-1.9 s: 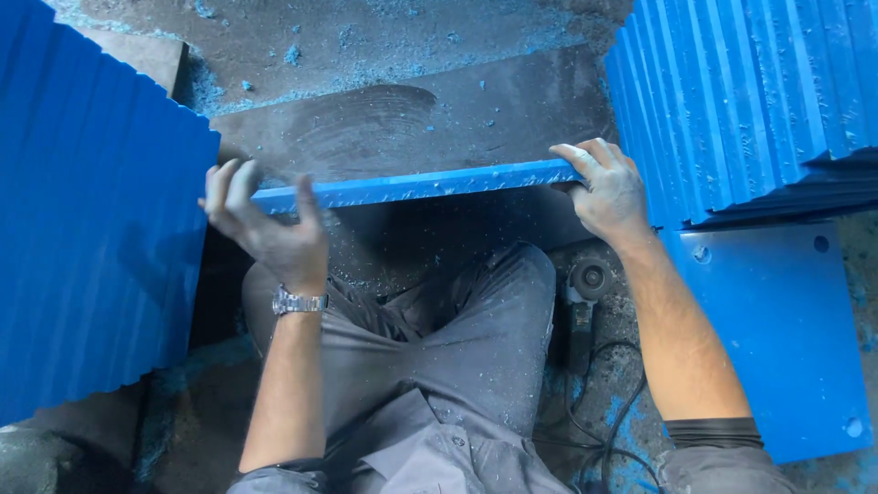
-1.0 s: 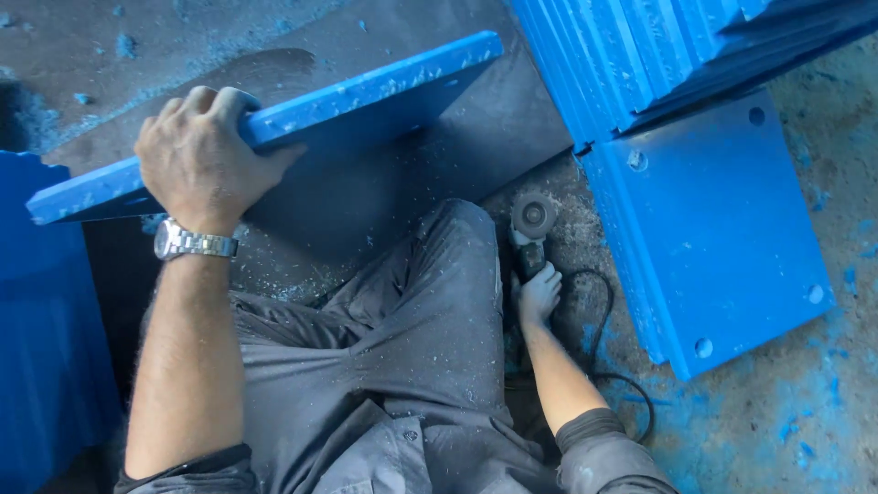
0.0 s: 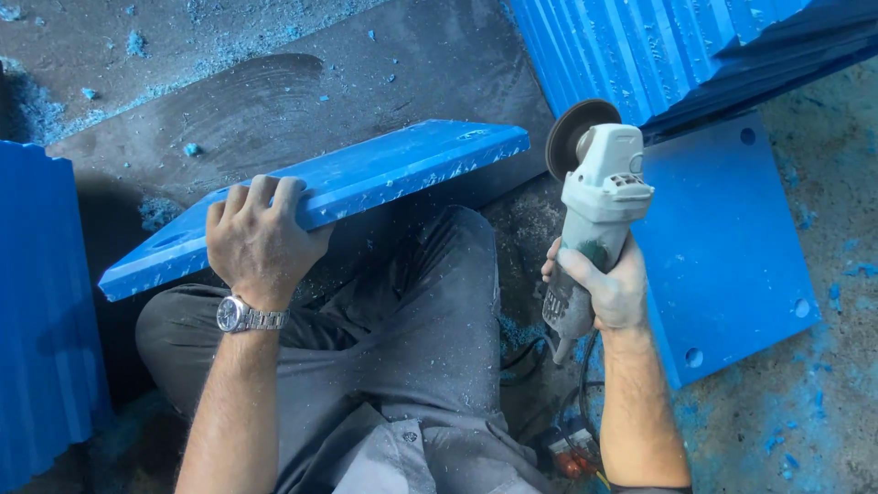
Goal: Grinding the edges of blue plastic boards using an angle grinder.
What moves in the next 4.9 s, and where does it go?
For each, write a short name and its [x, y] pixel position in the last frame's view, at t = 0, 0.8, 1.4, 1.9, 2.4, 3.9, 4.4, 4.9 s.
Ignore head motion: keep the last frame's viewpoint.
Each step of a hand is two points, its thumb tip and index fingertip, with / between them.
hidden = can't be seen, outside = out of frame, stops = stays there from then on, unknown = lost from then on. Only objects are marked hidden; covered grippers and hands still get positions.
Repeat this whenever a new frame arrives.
blue plastic board: [329, 192] [335, 193] [332, 190] [336, 192] [335, 190] [314, 209] [317, 196] [279, 208]
gray angle grinder: [593, 226] [577, 225] [570, 223] [576, 225] [537, 235] [492, 235] [438, 252] [367, 273]
left hand: [329, 211]/[296, 188] [332, 217]/[300, 194] [334, 220]/[302, 191] [338, 215]/[303, 189] [336, 218]/[306, 191] [260, 244]/[195, 241] [216, 245]/[101, 237] [213, 247]/[139, 238]
right hand: [565, 254]/[570, 225] [547, 246]/[568, 209] [536, 246]/[561, 207] [544, 243]/[563, 213] [504, 259]/[528, 222] [457, 260]/[472, 232] [402, 283]/[425, 244] [343, 316]/[371, 257]

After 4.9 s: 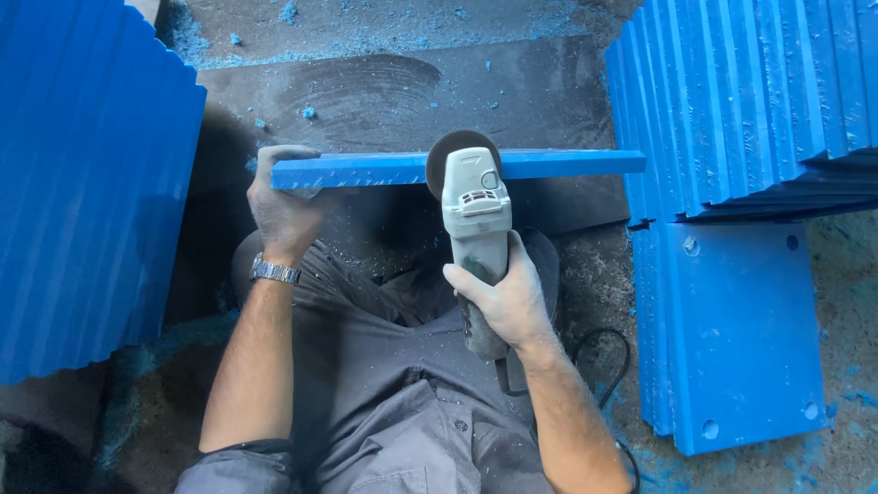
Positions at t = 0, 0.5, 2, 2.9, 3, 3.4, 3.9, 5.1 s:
blue plastic board: [418, 167] [441, 176] [462, 164] [459, 168] [447, 167] [443, 169] [463, 169] [465, 179]
gray angle grinder: [477, 244] [501, 251] [435, 253] [419, 251] [380, 257] [391, 251] [430, 260] [673, 267]
left hand: [352, 183]/[305, 154] [329, 193]/[298, 171] [331, 187]/[290, 163] [340, 192]/[291, 165] [332, 190]/[289, 163] [336, 192]/[288, 163] [341, 191]/[290, 163] [352, 196]/[312, 171]
right hand: [454, 271]/[486, 232] [478, 271]/[494, 241] [410, 280]/[432, 247] [402, 271]/[418, 246] [365, 278]/[386, 245] [366, 274]/[388, 244] [413, 285]/[428, 259] [690, 267]/[649, 262]

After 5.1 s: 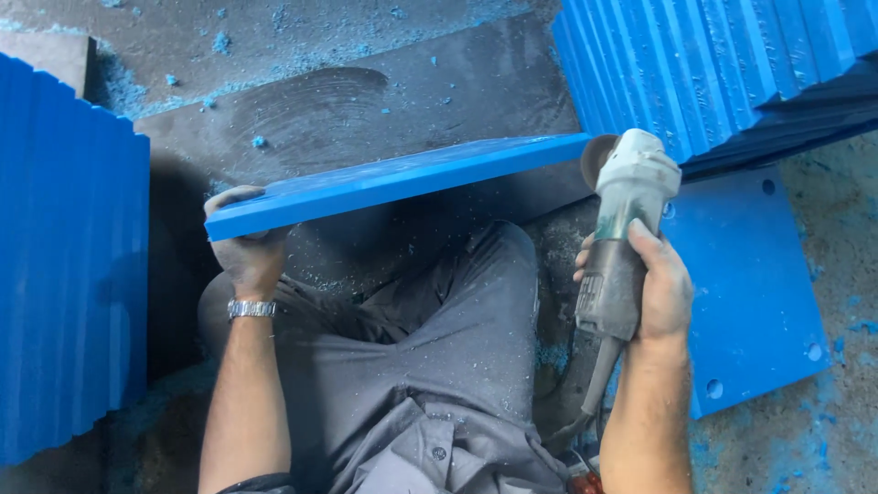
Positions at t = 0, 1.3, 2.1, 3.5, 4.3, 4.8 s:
blue plastic board: [412, 176] [367, 91] [421, 142] [440, 150] [454, 155] [429, 159]
gray angle grinder: [624, 231] [628, 314] [665, 232] [649, 228] [655, 230] [576, 237]
left hand: [299, 212]/[250, 195] [517, 79]/[521, 33] [349, 168]/[218, 120] [349, 180]/[289, 154] [361, 189]/[297, 155] [354, 191]/[289, 157]
right hand: [638, 228]/[602, 229] [627, 329]/[610, 305] [654, 260]/[651, 219] [629, 257]/[634, 217] [632, 253]/[639, 217] [554, 274]/[559, 229]

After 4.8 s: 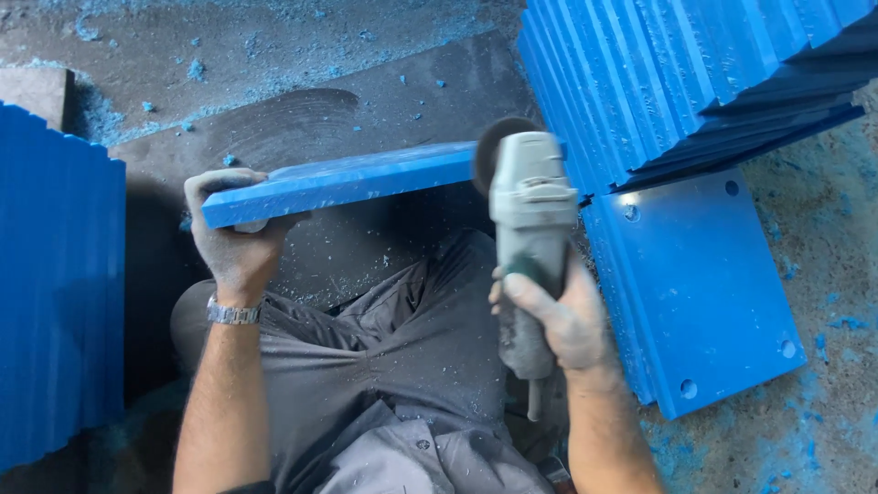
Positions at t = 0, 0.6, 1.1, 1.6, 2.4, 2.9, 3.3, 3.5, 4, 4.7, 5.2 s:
blue plastic board: [384, 176] [432, 173] [423, 171] [345, 182] [399, 173] [376, 186] [406, 189] [399, 182] [404, 104] [374, 142] [407, 177]
gray angle grinder: [530, 247] [410, 277] [394, 278] [411, 268] [316, 296] [456, 296] [647, 271] [636, 302] [624, 301] [625, 292] [609, 224]
left hand: [311, 212]/[240, 183] [306, 209]/[248, 181] [288, 202]/[241, 181] [300, 209]/[238, 184] [300, 205]/[249, 182] [304, 219]/[254, 195] [324, 224]/[269, 198] [316, 220]/[268, 191] [434, 28]/outside [463, 139]/[465, 99] [286, 218]/[232, 204]
right hand: [507, 286]/[515, 239] [397, 334]/[415, 265] [380, 330]/[401, 265] [389, 310]/[406, 256] [305, 349]/[323, 281] [444, 329]/[446, 288] [658, 274]/[633, 259] [646, 306]/[623, 289] [626, 304]/[613, 283] [618, 310]/[610, 280] [599, 231]/[601, 209]

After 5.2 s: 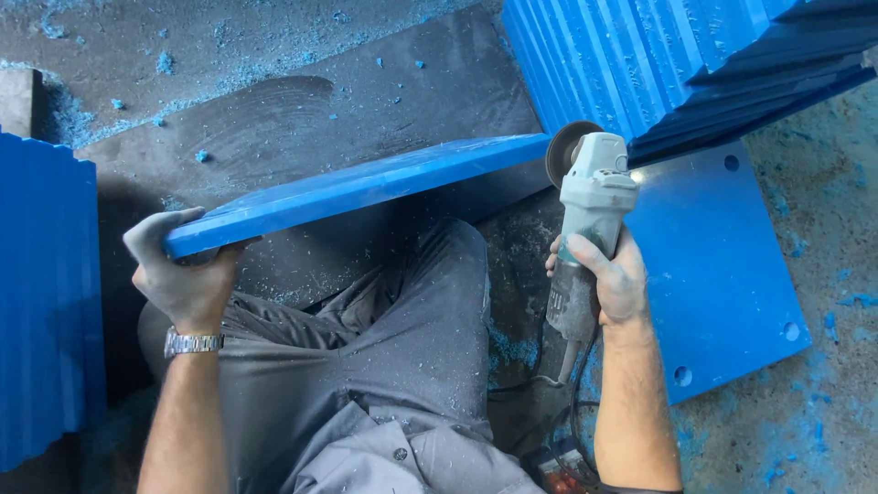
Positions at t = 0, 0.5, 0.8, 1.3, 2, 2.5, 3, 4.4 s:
blue plastic board: [377, 182] [373, 183] [368, 184] [369, 183] [322, 202] [374, 192] [390, 189] [364, 189]
gray angle grinder: [587, 231] [583, 229] [456, 256] [562, 227] [383, 270] [307, 293] [371, 276] [416, 306]
left hand: [248, 232]/[185, 221] [256, 229]/[192, 216] [253, 230]/[192, 219] [252, 229]/[192, 219] [252, 223]/[197, 207] [255, 236]/[198, 220] [260, 234]/[195, 218] [259, 237]/[209, 218]
right hand: [576, 239]/[580, 213] [566, 239]/[575, 211] [435, 292]/[459, 240] [544, 235]/[549, 212] [362, 298]/[382, 257] [283, 331]/[304, 274] [345, 305]/[364, 264] [403, 319]/[405, 289]

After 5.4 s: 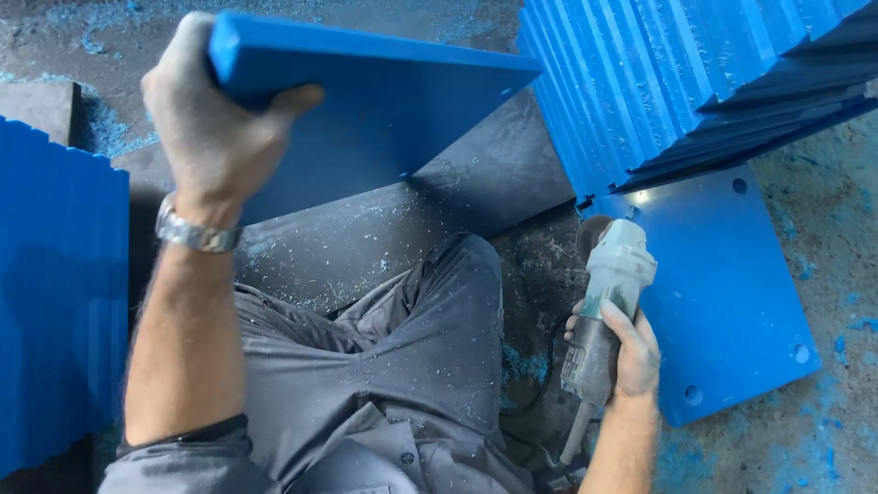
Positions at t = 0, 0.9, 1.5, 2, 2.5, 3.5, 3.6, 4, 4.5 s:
blue plastic board: [364, 110] [415, 150] [394, 206] [402, 195] [405, 198] [298, 117] [292, 111] [300, 106] [381, 150]
gray angle grinder: [608, 306] [598, 321] [411, 378] [346, 379] [640, 284] [544, 275] stops
left hand: [314, 90]/[251, 58] [418, 172]/[394, 121] [293, 256]/[247, 230] [318, 250]/[271, 222] [305, 247]/[262, 226] [111, 185]/[123, 185] [97, 184]/[111, 188] [111, 173]/[140, 168] [223, 184]/[155, 160]
right hand: [607, 307]/[596, 289] [601, 336]/[587, 292] [417, 419]/[415, 355] [338, 413]/[351, 348] [647, 292]/[630, 264] [525, 315]/[551, 279] [527, 314]/[545, 278] [532, 317]/[540, 276] [525, 260]/[551, 247]

